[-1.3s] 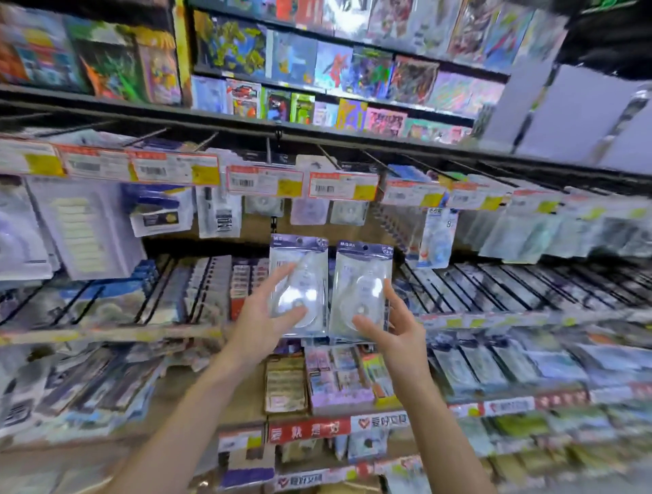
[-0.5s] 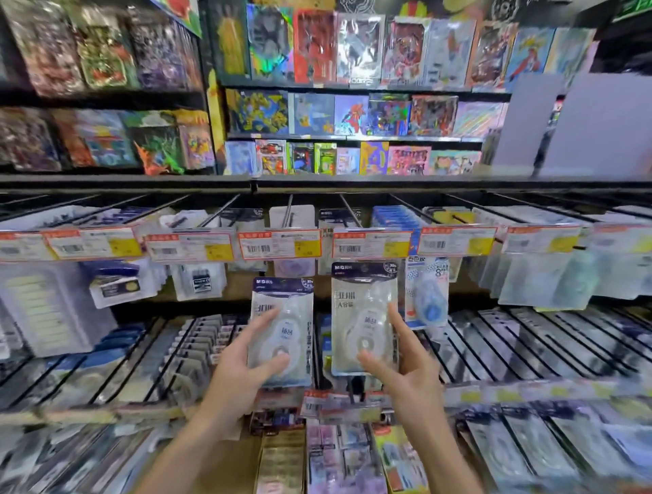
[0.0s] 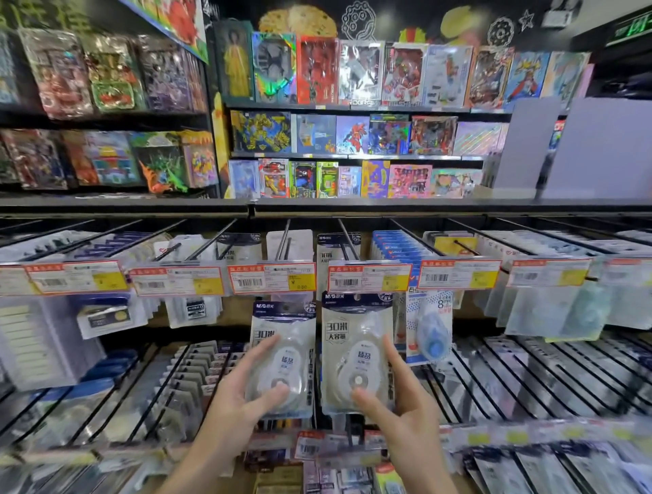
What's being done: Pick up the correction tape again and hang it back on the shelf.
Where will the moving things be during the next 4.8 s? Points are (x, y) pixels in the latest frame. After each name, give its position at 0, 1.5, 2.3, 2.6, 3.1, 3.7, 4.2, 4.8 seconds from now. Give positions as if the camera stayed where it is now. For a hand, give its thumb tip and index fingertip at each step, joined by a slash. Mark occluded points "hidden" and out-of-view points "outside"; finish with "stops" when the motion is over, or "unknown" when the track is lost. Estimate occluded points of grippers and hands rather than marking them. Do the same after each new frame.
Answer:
white correction tape pack with navy header: (357, 353) (367, 353) (349, 314) (351, 302) (350, 293) (350, 275) stops
white correction tape pack with navy header: (282, 360) (275, 372) (257, 376) (259, 366) (269, 348) (268, 346) (285, 362) (340, 362)
left hand: (289, 383)/(278, 333) (284, 401)/(273, 347) (267, 403)/(254, 352) (267, 396)/(256, 343) (277, 375)/(268, 328) (277, 372)/(268, 325) (292, 398)/(287, 341) (343, 407)/(342, 349)
right hand: (353, 399)/(377, 342) (356, 369)/(383, 323) (337, 327)/(358, 309) (334, 311)/(353, 296) (336, 293)/(345, 280) (333, 295)/(340, 289) (343, 359)/(343, 351) (381, 403)/(392, 384)

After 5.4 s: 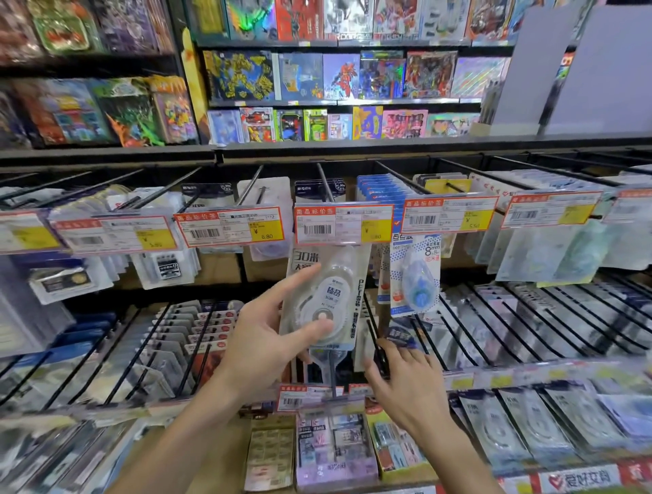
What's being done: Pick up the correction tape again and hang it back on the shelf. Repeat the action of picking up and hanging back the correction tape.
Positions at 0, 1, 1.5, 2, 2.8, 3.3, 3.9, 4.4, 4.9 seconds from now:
white correction tape pack with navy header: (326, 288) (337, 287) (326, 266) (324, 247) (320, 238) (320, 238) (320, 238) hidden hidden
left hand: (330, 322)/(321, 263) (344, 307)/(323, 260) (330, 285)/(308, 265) (330, 259)/(310, 243) (327, 274)/(298, 252) (342, 390)/(336, 365) outside outside outside
right hand: (370, 357)/(378, 339) (372, 359)/(379, 343) (373, 360)/(382, 351) (373, 361)/(383, 351) (370, 356)/(383, 339) (362, 381)/(380, 371) outside outside outside

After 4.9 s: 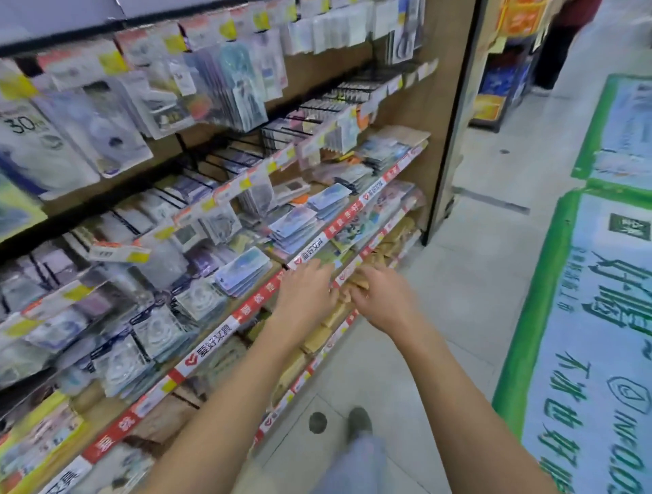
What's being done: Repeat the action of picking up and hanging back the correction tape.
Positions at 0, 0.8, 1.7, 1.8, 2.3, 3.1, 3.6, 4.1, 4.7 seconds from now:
white correction tape pack with navy header: hidden (378, 158) (378, 158) (378, 158) (378, 158) (378, 160) (388, 145) (405, 133) (408, 135)
left hand: (334, 283)/(329, 268) (400, 166)/(394, 161) (420, 140)/(411, 141) (417, 141)/(408, 143) (399, 142)/(390, 142) (395, 146)/(384, 149) (397, 153)/(380, 149) (390, 149)/(372, 159) (383, 162)/(367, 168)
right hand: (352, 286)/(354, 274) (412, 173)/(409, 169) (440, 141)/(436, 143) (435, 143)/(430, 145) (410, 144)/(406, 146) (386, 149)/(373, 149) (395, 140)/(384, 136) (410, 129)/(404, 122) (414, 130)/(408, 124)

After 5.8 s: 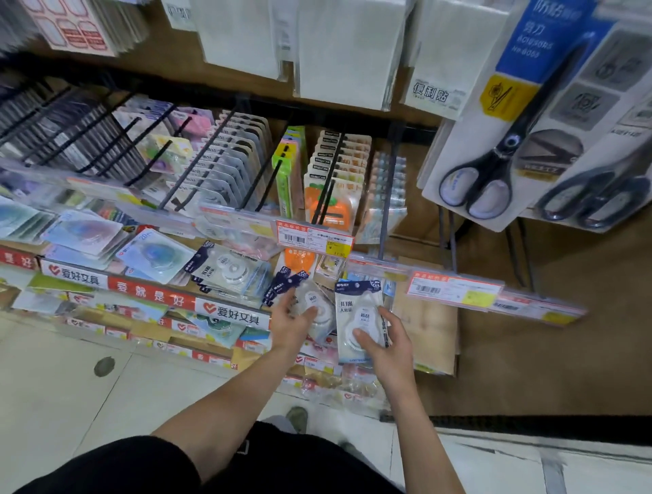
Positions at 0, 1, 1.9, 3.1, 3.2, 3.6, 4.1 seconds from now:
white correction tape pack with navy header: (360, 321) (191, 404) outside outside outside outside outside
white correction tape pack with navy header: (309, 308) (118, 456) outside outside outside outside outside
left hand: (319, 309)/(298, 293) (158, 459)/(123, 434) outside outside outside outside outside
right hand: (356, 331)/(373, 309) (188, 422)/(198, 377) outside outside outside outside outside

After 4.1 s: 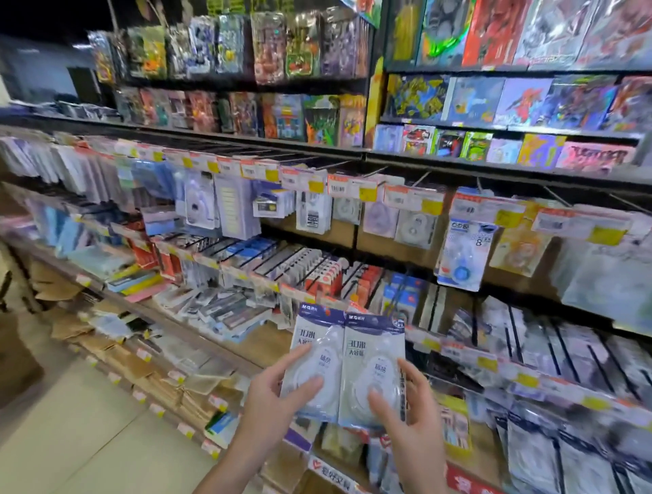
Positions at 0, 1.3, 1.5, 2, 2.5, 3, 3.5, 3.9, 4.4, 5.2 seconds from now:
white correction tape pack with navy header: (372, 372) (385, 228) (383, 225) (387, 225) (383, 231) (384, 227) (396, 231) (400, 223) (407, 221) (409, 218)
white correction tape pack with navy header: (315, 363) (344, 254) (345, 250) (349, 247) (348, 247) (345, 249) stops
left hand: (322, 378)/(313, 343) (341, 263)/(341, 246) (343, 259)/(343, 241) (346, 260)/(347, 241) (344, 259)/(345, 240) (342, 260)/(343, 240) (336, 259)/(338, 243) (335, 262)/(336, 245) (337, 261)/(340, 243) (339, 266)/(341, 245)
right hand: (362, 390)/(390, 358) (383, 255)/(407, 235) (381, 249)/(406, 229) (387, 247)/(412, 228) (381, 253)/(409, 235) (386, 250)/(412, 230) (396, 250)/(410, 245) (399, 239)/(416, 231) (407, 232)/(423, 225) (403, 234)/(423, 226)

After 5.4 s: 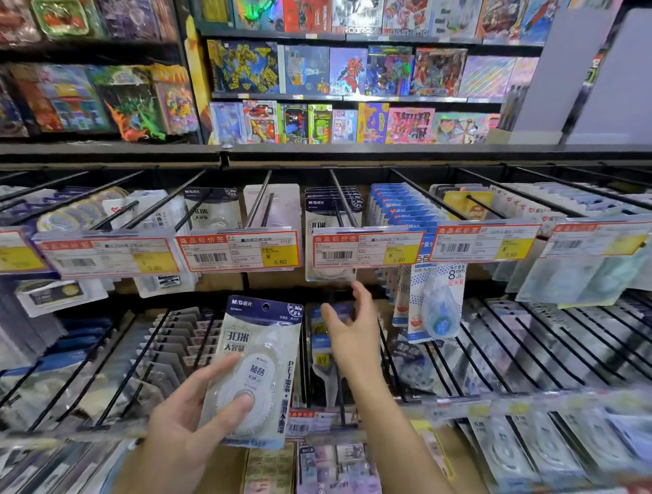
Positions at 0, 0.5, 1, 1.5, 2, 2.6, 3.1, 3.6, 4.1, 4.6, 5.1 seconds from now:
white correction tape pack with navy header: (254, 372) (326, 378) (358, 346) (358, 316) (363, 327) (358, 324) (374, 352) (369, 325) (372, 338) (364, 329) (351, 316)
left hand: (260, 413)/(249, 367) (340, 434)/(321, 372) (367, 372)/(344, 329) (365, 333)/(341, 296) (371, 350)/(342, 313) (368, 345)/(336, 305) (382, 381)/(355, 333) (372, 337)/(352, 298) (378, 352)/(348, 306) (370, 350)/(347, 311) (353, 340)/(329, 331)
right hand: (323, 304)/(346, 278) (403, 376)/(416, 372) (413, 391)/(416, 398) (411, 390)/(411, 393) (412, 390)/(409, 391) (414, 393)/(416, 398) (412, 390)/(411, 394) (414, 389)/(410, 399) (415, 390)/(412, 400) (415, 387)/(408, 390) (412, 388)/(408, 391)

